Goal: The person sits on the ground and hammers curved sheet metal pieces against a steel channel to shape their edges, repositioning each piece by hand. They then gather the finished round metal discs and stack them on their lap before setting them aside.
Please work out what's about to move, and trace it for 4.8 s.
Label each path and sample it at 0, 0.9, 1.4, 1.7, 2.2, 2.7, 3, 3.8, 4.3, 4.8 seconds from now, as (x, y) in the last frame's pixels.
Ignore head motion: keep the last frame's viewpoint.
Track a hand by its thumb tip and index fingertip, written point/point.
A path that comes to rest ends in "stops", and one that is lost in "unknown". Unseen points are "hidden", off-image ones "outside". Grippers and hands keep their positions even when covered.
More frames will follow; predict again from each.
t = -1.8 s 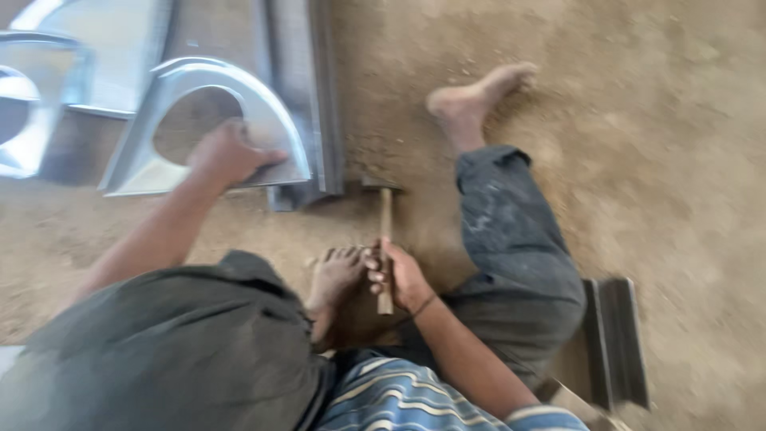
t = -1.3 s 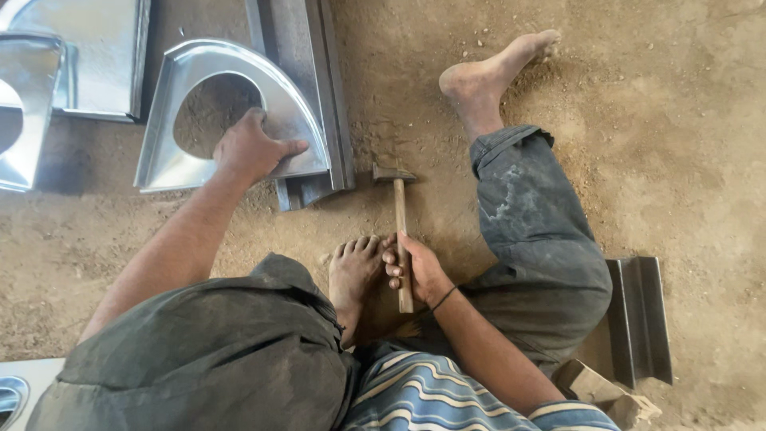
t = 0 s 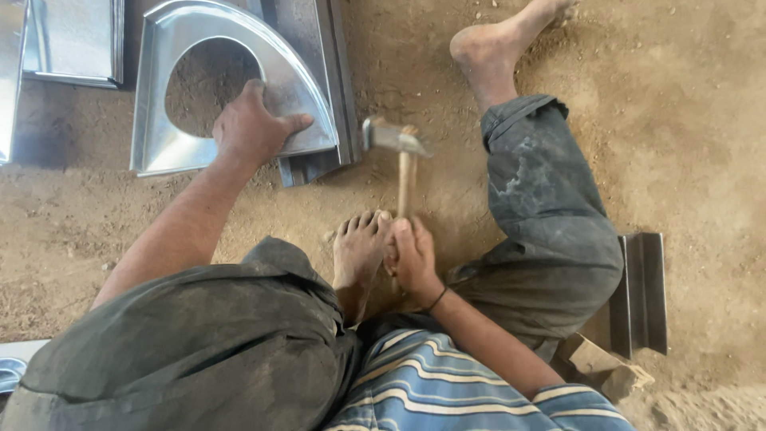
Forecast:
wooden-handled hammer: (406, 186) (400, 185) (404, 174) (401, 177) (381, 195) (421, 193) (422, 189) (383, 186) (389, 199) (399, 188)
quarter-round sheet metal piece with hole: (227, 93) (236, 102) (239, 106) (244, 108) (247, 111) (252, 119) (254, 122) (259, 131) (259, 133) (261, 141)
left hand: (311, 122)/(261, 87) (312, 131)/(265, 89) (317, 146)/(269, 100) (321, 155)/(275, 109) (321, 164)/(281, 119) (323, 175)/(288, 135) (324, 178)/(290, 133) (319, 198)/(291, 155) (319, 201)/(291, 155) (317, 214)/(292, 165)
right hand: (404, 210)/(397, 231) (407, 211)/(395, 233) (403, 215)/(392, 239) (403, 218)/(392, 242) (389, 227)/(390, 248) (419, 214)/(403, 236) (418, 214)/(402, 237) (392, 228)/(387, 253) (399, 226)/(392, 249) (402, 224)/(393, 253)

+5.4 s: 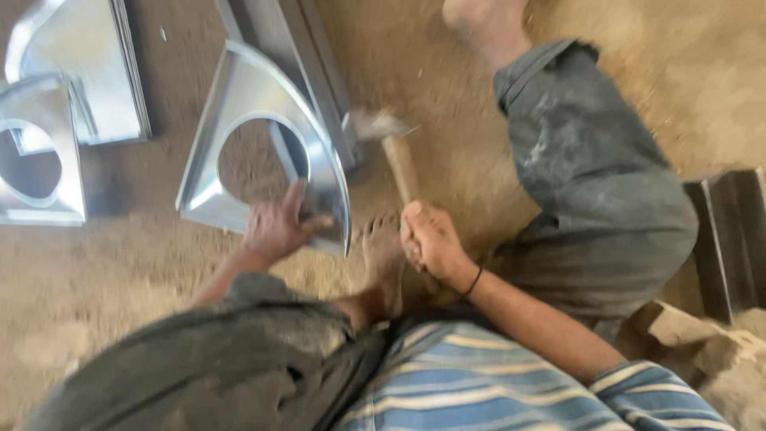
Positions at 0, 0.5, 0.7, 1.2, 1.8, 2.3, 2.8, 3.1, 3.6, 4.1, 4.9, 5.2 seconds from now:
wooden-handled hammer: (402, 170) (381, 190) (418, 175) (400, 181) (395, 183) (409, 173) (387, 192) (406, 191) (393, 175) (376, 190) (410, 186) (404, 179)
quarter-round sheet metal piece with hole: (263, 158) (264, 159) (264, 164) (279, 156) (255, 161) (262, 169) (265, 172) (269, 174) (267, 178) (268, 183) stops
left hand: (329, 224)/(303, 183) (325, 232)/(301, 186) (326, 233)/(302, 188) (317, 196)/(296, 162) (340, 181)/(304, 175) (346, 189)/(314, 174) (349, 191)/(318, 180) (350, 199)/(323, 188) (344, 210)/(318, 176) (346, 217)/(318, 185) (338, 238)/(351, 217) (346, 235)/(315, 199)
right hand: (412, 214)/(407, 241) (398, 219)/(406, 246) (419, 210)/(415, 235) (396, 212)/(403, 224) (393, 210)/(409, 208) (417, 216)/(412, 230) (402, 223)/(405, 248) (412, 217)/(410, 246) (407, 216)/(404, 244) (395, 222)/(400, 246) (416, 215)/(411, 246) (416, 215)/(408, 243)

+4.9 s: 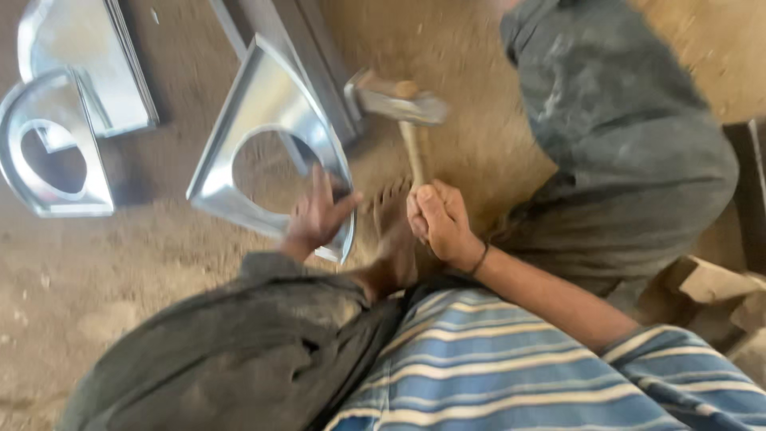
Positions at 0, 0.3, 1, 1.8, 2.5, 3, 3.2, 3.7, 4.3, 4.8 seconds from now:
wooden-handled hammer: (415, 150) (410, 142) (413, 158) (392, 137) (392, 145) (403, 152) (399, 155) (403, 144) (403, 145) (412, 135)
quarter-round sheet metal piece with hole: (273, 162) (275, 162) (277, 170) (279, 174) (283, 182) (289, 180) (289, 179) (280, 191) (283, 184) (282, 197)
left hand: (351, 207)/(363, 186) (358, 204)/(325, 170) (349, 211)/(339, 173) (362, 223)/(328, 188) (364, 231)/(325, 195) (345, 230)/(326, 204) (275, 138)/(244, 122) (268, 88)/(263, 103) (281, 82)/(275, 108) (283, 100)/(275, 128)
right hand: (423, 180)/(421, 212) (424, 180)/(418, 209) (424, 178)/(424, 211) (411, 185)/(410, 215) (414, 182)/(410, 212) (401, 182)/(407, 194) (402, 189)/(414, 195) (416, 188)/(425, 193) (414, 190)/(422, 200) (416, 184)/(426, 195)

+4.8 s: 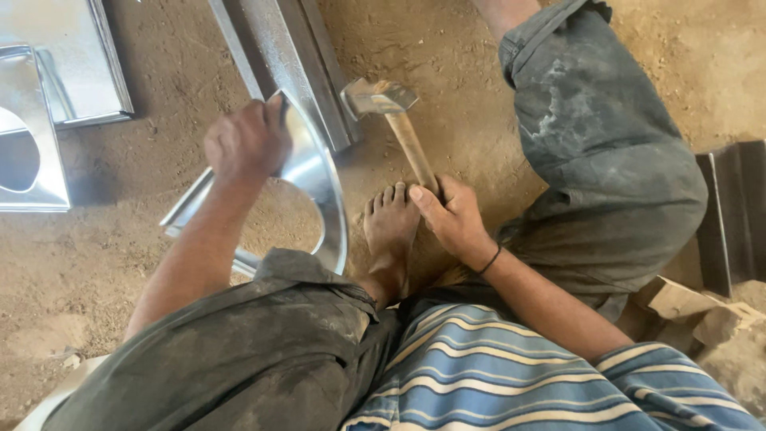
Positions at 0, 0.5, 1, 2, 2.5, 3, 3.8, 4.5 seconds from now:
wooden-handled hammer: (410, 146) (412, 157) (381, 172) (375, 164) (413, 151) (378, 157) (402, 155) (382, 151)
quarter-round sheet metal piece with hole: (269, 201) (273, 194) (269, 197) (260, 198) (258, 203) (257, 205) stops
left hand: (279, 101)/(266, 129) (280, 90)/(270, 116) (277, 89)/(267, 110) (286, 99)/(268, 119) (289, 110)/(270, 127) (296, 114)/(275, 132) (303, 125)/(278, 139) (304, 126)/(279, 141)
right hand: (413, 195)/(421, 206) (419, 198)/(410, 200) (400, 214)/(396, 222) (396, 201)/(399, 224) (412, 187)/(408, 214) (395, 199)/(399, 229) (404, 181)/(400, 210) (400, 177)/(402, 212)

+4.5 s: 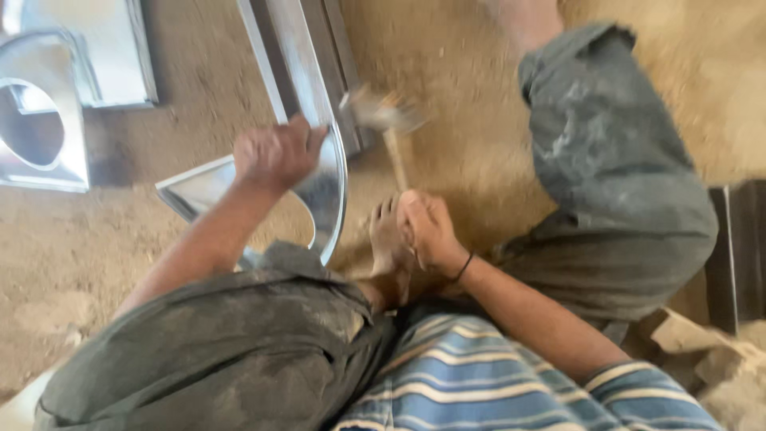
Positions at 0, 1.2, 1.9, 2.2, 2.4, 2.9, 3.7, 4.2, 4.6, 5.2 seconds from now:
wooden-handled hammer: (399, 158) (418, 158) (415, 174) (415, 167) (411, 166) (403, 162) (394, 174) (373, 173) (353, 171) (327, 169)
quarter-round sheet metal piece with hole: (269, 204) (263, 204) (260, 187) (257, 191) (173, 209) outside (111, 343) stops
long steel channel rail: (299, 69) (299, 69) (299, 69) (299, 69) (299, 69) (299, 69) (299, 69) (266, 21) outside outside
left hand: (324, 127)/(299, 139) (324, 126)/(294, 137) (307, 134)/(284, 122) (275, 195)/(274, 191) (178, 230)/(172, 216) (6, 415)/outside (68, 220)/(26, 218) (294, 107)/(269, 112) (309, 114)/(301, 131) (167, 111)/(153, 123)
right hand: (414, 185)/(413, 219) (418, 190)/(411, 221) (418, 180)/(406, 210) (412, 175)/(404, 202) (406, 171)/(398, 200) (399, 165)/(390, 197) (394, 177)/(379, 199) (317, 151)/(334, 98) (335, 122)/(331, 45) (348, 114)/(349, 44)

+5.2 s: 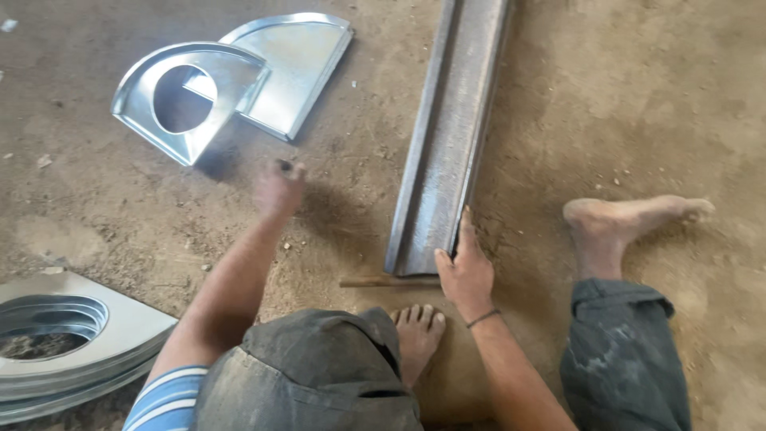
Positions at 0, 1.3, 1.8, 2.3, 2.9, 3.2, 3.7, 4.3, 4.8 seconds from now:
wooden-handled hammer: (401, 281) (463, 282) (470, 291) (514, 330) (502, 340) (491, 331) (477, 332) stops
quarter-round sheet metal piece with hole: (186, 99) (291, 194) (325, 192) (354, 182) (364, 173) (368, 194) (359, 209) (362, 185) (364, 193)
long steel channel rail: (452, 134) (512, 268) stops
left hand: (307, 167)/(286, 165) (332, 162)/(327, 182) (372, 169)/(361, 176) (431, 236)/(392, 206) (441, 232)/(403, 200) (438, 210)/(417, 212) (420, 207)/(416, 217) (430, 241)/(413, 215) (428, 243)/(411, 221)
right hand: (442, 251)/(474, 209) (471, 274)/(488, 265) (474, 283)/(482, 279) (503, 359)/(496, 362) (483, 377)/(486, 382) (471, 364)/(475, 373) (461, 359)/(465, 365) stops

